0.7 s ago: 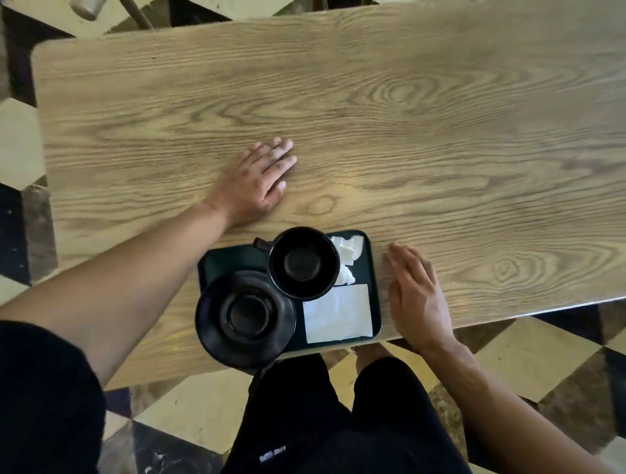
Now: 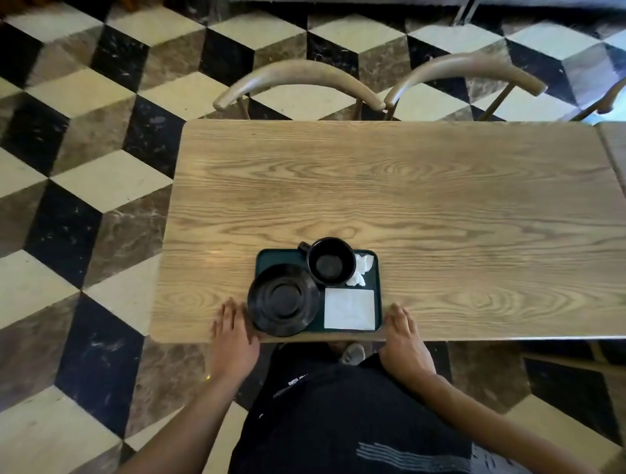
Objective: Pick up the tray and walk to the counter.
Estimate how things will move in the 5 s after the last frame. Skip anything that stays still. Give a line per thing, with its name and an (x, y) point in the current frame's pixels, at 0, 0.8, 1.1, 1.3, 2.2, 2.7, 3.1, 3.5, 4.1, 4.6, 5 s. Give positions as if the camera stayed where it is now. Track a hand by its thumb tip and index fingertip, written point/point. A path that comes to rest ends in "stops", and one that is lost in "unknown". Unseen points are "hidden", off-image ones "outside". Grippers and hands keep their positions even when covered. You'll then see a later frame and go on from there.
dark green tray with black cup, saucer and napkins: (318, 290) (318, 290) (318, 290) (318, 290) (318, 289) (314, 291) (292, 306) (253, 339) (141, 419) outside outside
left hand: (253, 336)/(235, 306) (285, 378)/(279, 381) (260, 372)/(253, 383) (254, 368)/(251, 377) (245, 277)/(251, 289) (250, 278)/(255, 286) (227, 299)/(233, 306) (180, 358)/(191, 361) outside outside outside
right hand: (383, 338)/(392, 307) (363, 375)/(363, 373) (352, 367)/(353, 382) (347, 362)/(352, 377) (381, 281)/(371, 290) (378, 282)/(374, 284) (358, 287)/(355, 289) (311, 291)/(304, 298) (197, 345)/(190, 355) (95, 383)/(92, 391) (39, 339)/(47, 342)

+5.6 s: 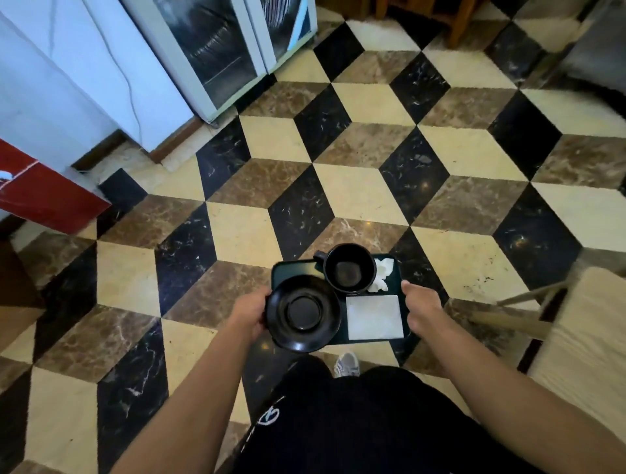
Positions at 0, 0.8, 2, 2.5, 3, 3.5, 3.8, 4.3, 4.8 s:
dark green tray with black cup, saucer and napkins: (338, 300) (447, 149) outside outside outside outside outside outside outside
left hand: (273, 293)/(274, 298) (398, 123)/(398, 123) outside outside outside outside outside outside outside
right hand: (401, 281)/(398, 289) (505, 156)/(496, 159) outside outside outside outside outside outside outside

